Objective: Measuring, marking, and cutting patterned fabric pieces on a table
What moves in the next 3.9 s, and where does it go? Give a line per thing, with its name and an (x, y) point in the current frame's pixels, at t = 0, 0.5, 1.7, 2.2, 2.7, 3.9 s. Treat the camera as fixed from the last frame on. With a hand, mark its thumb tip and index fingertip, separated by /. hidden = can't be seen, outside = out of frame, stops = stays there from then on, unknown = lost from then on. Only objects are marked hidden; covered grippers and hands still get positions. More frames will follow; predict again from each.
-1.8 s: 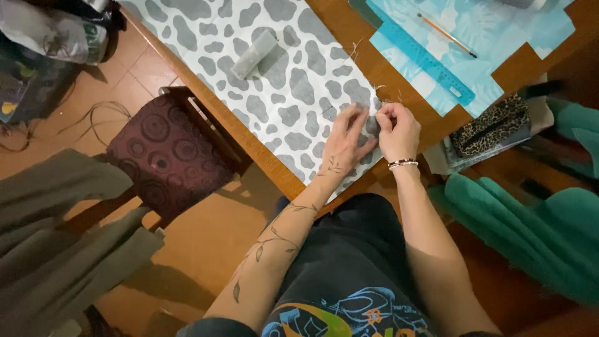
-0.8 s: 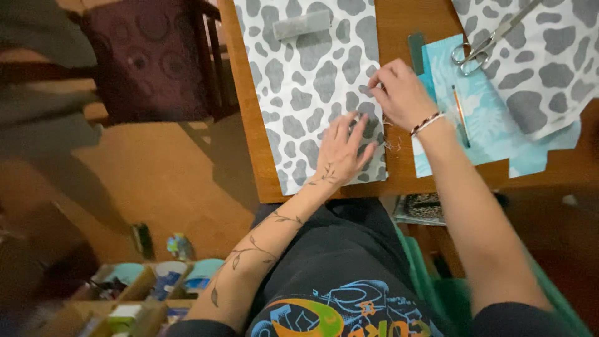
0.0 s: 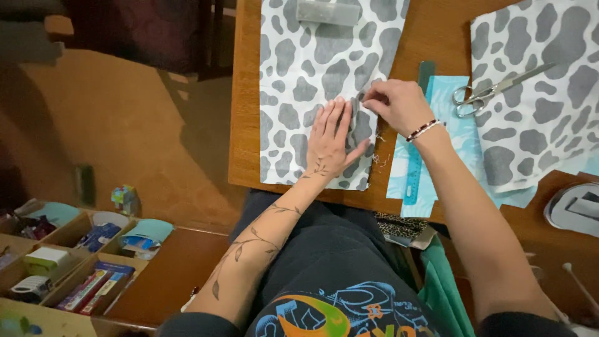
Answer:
long cow-print fabric strip: (326, 84) (332, 90) (310, 88) (311, 84) (315, 81) (323, 87)
left hand: (371, 139)/(350, 104) (366, 140)/(351, 107) (280, 101)/(270, 102) (282, 101)/(261, 88) (278, 101)/(273, 99) (284, 116)/(285, 96)
right hand: (365, 104)/(366, 101) (361, 102)/(363, 100) (324, 119)/(323, 114) (320, 101)/(322, 101) (296, 100)/(297, 95) (398, 117)/(400, 108)

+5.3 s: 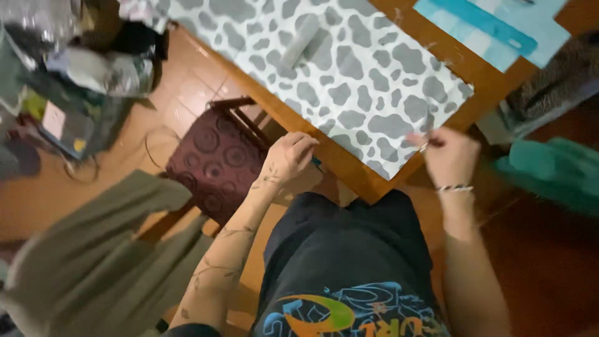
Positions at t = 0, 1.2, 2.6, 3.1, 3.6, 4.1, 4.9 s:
scissors: (428, 133) (293, 158) (297, 149) (303, 141) (310, 133) (313, 127) (324, 106)
left hand: (314, 147)/(318, 142) (310, 116)/(354, 58) (306, 112)/(352, 56) stops
right hand: (411, 138)/(421, 136) (277, 168)/(275, 171) (278, 154)/(274, 163) (283, 143)/(280, 159) (296, 139)/(290, 141) (294, 131)/(291, 144) (304, 111)/(300, 135)

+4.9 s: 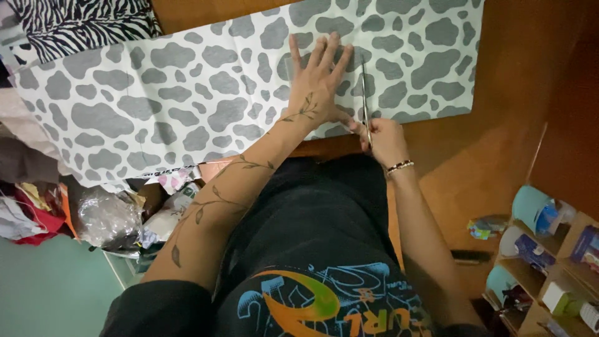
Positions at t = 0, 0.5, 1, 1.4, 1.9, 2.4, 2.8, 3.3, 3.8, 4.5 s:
scissors: (365, 108) (366, 104) (366, 94) (365, 84) (366, 83) (365, 68) (361, 48) (360, 44) (374, 46) (475, 118)
small cow-print fabric piece: hidden hidden hidden hidden hidden hidden hidden hidden (428, 52) (445, 58)
left hand: (354, 123)/(351, 44) (356, 120)/(351, 43) (352, 118)/(348, 41) (355, 112)/(345, 36) (353, 101)/(350, 23) (347, 102)/(348, 24) (346, 103)/(348, 23) (345, 103)/(347, 25) (350, 87)/(348, 24) (410, 25)/(401, 17)
right hand: (351, 126)/(365, 147) (350, 119)/(363, 139) (349, 111)/(354, 124) (348, 96)/(361, 114) (347, 95)/(366, 112) (345, 85)/(374, 101) (343, 63)/(374, 82) (341, 58)/(376, 77) (354, 64)/(361, 81) (446, 131)/(440, 143)

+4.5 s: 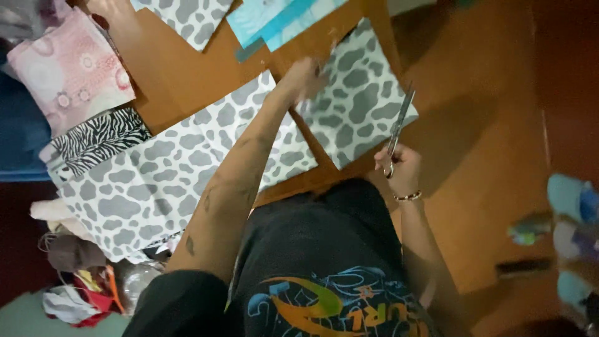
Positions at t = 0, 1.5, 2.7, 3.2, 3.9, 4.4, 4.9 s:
scissors: (397, 134) (418, 120) (407, 103) (429, 118) (423, 77) (419, 78) (433, 115)
small cow-print fabric piece: (356, 95) (250, 90) (266, 97) (267, 102) (265, 116) (294, 114) (288, 144)
left hand: (325, 79)/(315, 77) (234, 142)/(227, 141) (237, 146)/(227, 144) (217, 161)/(211, 157) (219, 185)/(200, 175) (233, 196)/(234, 190) (195, 215)/(191, 195)
right hand: (377, 150)/(379, 161) (478, 164)/(416, 163) (459, 143)/(408, 153) (475, 159)/(440, 161) (441, 89)/(417, 150) (425, 74)/(404, 96) (480, 170)/(416, 148)

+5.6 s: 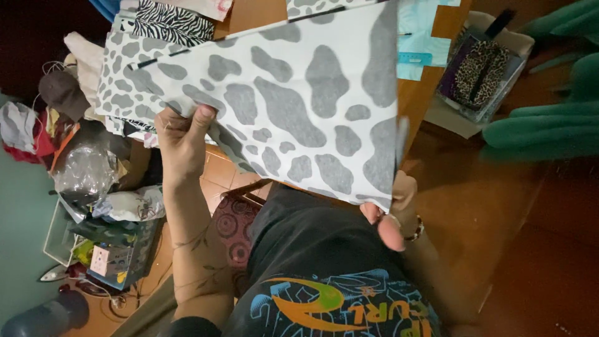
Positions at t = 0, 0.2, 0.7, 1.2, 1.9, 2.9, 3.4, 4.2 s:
scissors: (399, 173) (407, 168) (406, 149) (418, 144) (413, 134) (451, 110) (435, 141) (411, 134)
small cow-print fabric piece: (295, 103) (300, 106) (297, 107) (309, 113) (307, 125) (339, 133) (343, 118) (324, 125)
left hand: (210, 107)/(213, 112) (223, 106)/(224, 115) (222, 99)/(224, 116) (223, 105)/(222, 117) (233, 114)/(229, 132) (254, 134)/(244, 142) (249, 110)/(245, 122) (233, 106)/(233, 121)
right hand: (394, 202)/(373, 215) (437, 221)/(394, 224) (448, 219)/(382, 194) (439, 200)/(381, 183) (423, 180)/(385, 171) (433, 181)/(396, 175) (448, 189)/(410, 182) (454, 188)/(414, 183)

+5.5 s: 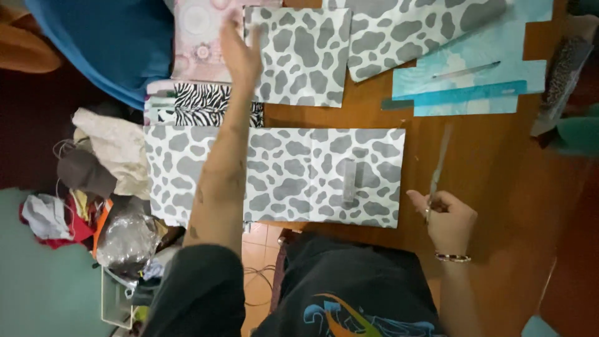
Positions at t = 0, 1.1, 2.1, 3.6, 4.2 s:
scissors: (435, 180) (420, 85) (428, 88) (541, 211) (516, 275)
small clear plastic box: (349, 181) (348, 178) (373, 85) stops
large folded cow-print fabric piece: (412, 28) (412, 28) (412, 28) (578, 108) (487, 184)
left hand: (256, 25)/(236, 11) (359, 191)/(342, 177) (356, 93)/(361, 77) (536, 80)/(539, 39) (432, 221)/(436, 201)
right hand: (412, 191)/(425, 208) (439, 95)/(436, 91) (442, 126)/(442, 117) (503, 214)/(510, 229) (494, 289)/(498, 292)

